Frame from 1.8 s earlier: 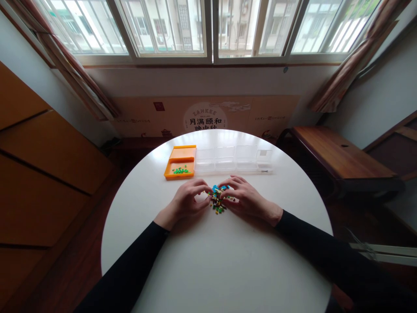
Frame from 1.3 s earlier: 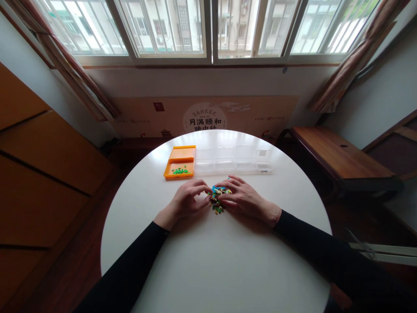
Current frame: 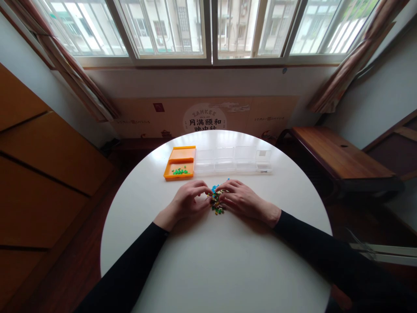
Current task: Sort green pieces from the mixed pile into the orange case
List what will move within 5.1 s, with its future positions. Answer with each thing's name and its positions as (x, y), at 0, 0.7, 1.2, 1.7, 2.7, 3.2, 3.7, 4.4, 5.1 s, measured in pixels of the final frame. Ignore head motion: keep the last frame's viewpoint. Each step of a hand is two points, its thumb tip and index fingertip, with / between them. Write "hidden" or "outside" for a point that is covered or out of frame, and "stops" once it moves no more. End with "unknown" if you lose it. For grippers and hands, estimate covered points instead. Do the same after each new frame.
small green piece: hidden (220, 192) (219, 191) (219, 191) (201, 176) (176, 167) hidden hidden hidden
left hand: (210, 198)/(212, 197) (220, 196)/(219, 193) (219, 194)/(217, 194) (219, 193)/(218, 193) (200, 177)/(200, 177) (174, 167)/(175, 167) (202, 183)/(201, 185) (209, 191)/(209, 192) (209, 191)/(210, 193)
right hand: (221, 202)/(219, 202) (224, 192)/(222, 193) (223, 195)/(221, 193) (223, 193)/(222, 193) (225, 190)/(224, 191) (229, 189)/(226, 190) (226, 198)/(223, 195) (224, 197)/(221, 196) (223, 195)/(222, 197)

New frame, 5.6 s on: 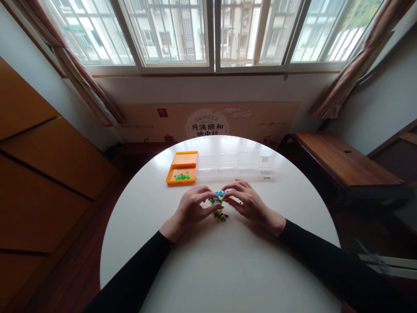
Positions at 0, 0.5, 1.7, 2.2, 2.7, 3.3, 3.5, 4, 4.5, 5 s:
small green piece: (223, 198) (221, 199) (182, 176) hidden hidden hidden hidden hidden hidden hidden
small green piece: hidden hidden hidden hidden hidden hidden hidden (222, 205) (221, 202) (216, 198)
left hand: (220, 204)/(218, 200) (221, 202)/(220, 201) (181, 177)/(181, 176) (204, 193)/(206, 192) (208, 207)/(212, 206) (214, 209)/(213, 207) (214, 212)/(213, 207) (216, 211)/(213, 207) (220, 206)/(221, 205) (216, 200)/(216, 200)
right hand: (226, 199)/(222, 200) (224, 200)/(222, 200) (229, 202)/(227, 200) (235, 200)/(231, 199) (235, 205)/(229, 203) (231, 203)/(227, 203) (227, 209)/(226, 209) (224, 206)/(223, 208) (224, 205)/(222, 204) (226, 204)/(225, 202)

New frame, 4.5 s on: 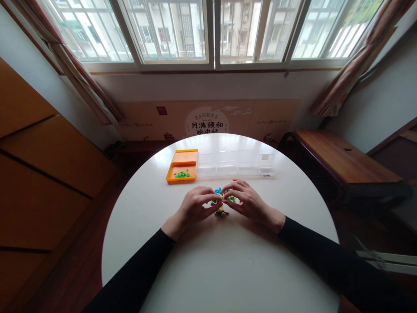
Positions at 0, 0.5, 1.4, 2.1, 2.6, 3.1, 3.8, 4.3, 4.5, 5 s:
small green piece: (222, 198) (216, 195) (182, 174) hidden hidden hidden hidden hidden hidden hidden
left hand: (221, 203)/(221, 202) (216, 197)/(216, 197) (180, 175)/(180, 174) (211, 204)/(212, 204) (220, 218)/(219, 213) (219, 215)/(218, 212) (219, 213)/(219, 212) (220, 208)/(218, 208) stops
right hand: (225, 202)/(223, 201) (227, 201)/(226, 199) (229, 200)/(228, 202) (225, 217)/(223, 211) (227, 208)/(225, 211) (223, 220)/(225, 214) (223, 213)/(226, 210) (225, 205)/(225, 205) stops

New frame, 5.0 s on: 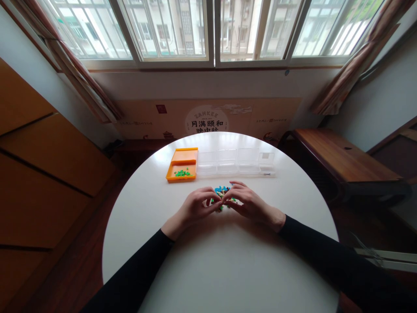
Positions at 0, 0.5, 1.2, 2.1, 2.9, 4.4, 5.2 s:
small green piece: (222, 201) (222, 200) (222, 197) (180, 172) hidden hidden hidden
small green piece: hidden hidden hidden hidden hidden (223, 197) (211, 187)
left hand: (222, 204)/(221, 205) (222, 203)/(223, 203) (220, 201)/(221, 199) (179, 171)/(179, 171) (217, 209)/(216, 207) (225, 200)/(222, 199) (209, 186)/(208, 186)
right hand: (225, 203)/(224, 204) (225, 203)/(224, 202) (225, 202)/(226, 199) (229, 196)/(229, 199) (231, 207)/(229, 207) (225, 199)/(225, 201) (229, 195)/(227, 197)

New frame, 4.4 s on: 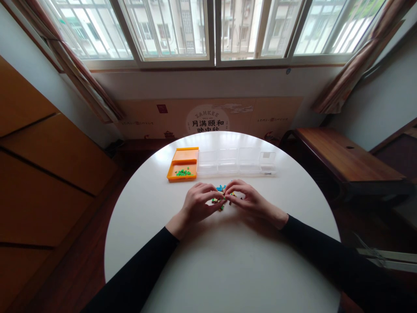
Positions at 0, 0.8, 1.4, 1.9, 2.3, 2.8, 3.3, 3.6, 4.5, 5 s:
small green piece: (224, 197) (212, 186) (183, 172) hidden hidden hidden hidden hidden hidden hidden
small green piece: hidden hidden hidden hidden hidden hidden (215, 198) (215, 193) (208, 183) (207, 183)
left hand: (226, 200)/(223, 199) (210, 185)/(209, 186) (184, 173)/(184, 170) (211, 197)/(212, 198) (213, 200)/(217, 200) (215, 200)/(215, 201) (215, 198)/(215, 200) (214, 193)/(213, 193) (207, 185)/(206, 184) (204, 183)/(204, 183)
right hand: (226, 198)/(226, 201) (230, 195)/(228, 197) (232, 193)/(229, 195) (234, 194)/(230, 194) stops

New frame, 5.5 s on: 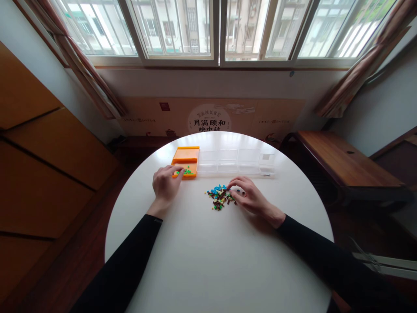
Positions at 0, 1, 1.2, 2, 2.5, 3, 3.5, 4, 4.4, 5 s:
small green piece: hidden hidden hidden (224, 195) (223, 194) (222, 194) (222, 195) (185, 169) hidden hidden
left hand: (182, 169)/(182, 169) (211, 193)/(208, 198) (214, 195)/(212, 196) (224, 199)/(223, 200) (223, 197)/(223, 197) (222, 198)/(223, 198) (222, 198)/(222, 197) (184, 169)/(184, 169) (192, 174)/(192, 174) (208, 195)/(213, 196)
right hand: (232, 192)/(228, 192) (235, 195)/(235, 198) (233, 191)/(233, 192) (225, 195)/(226, 198) (224, 197)/(225, 198) (224, 197)/(226, 198) (225, 197)/(226, 197) (228, 195)/(229, 196) stops

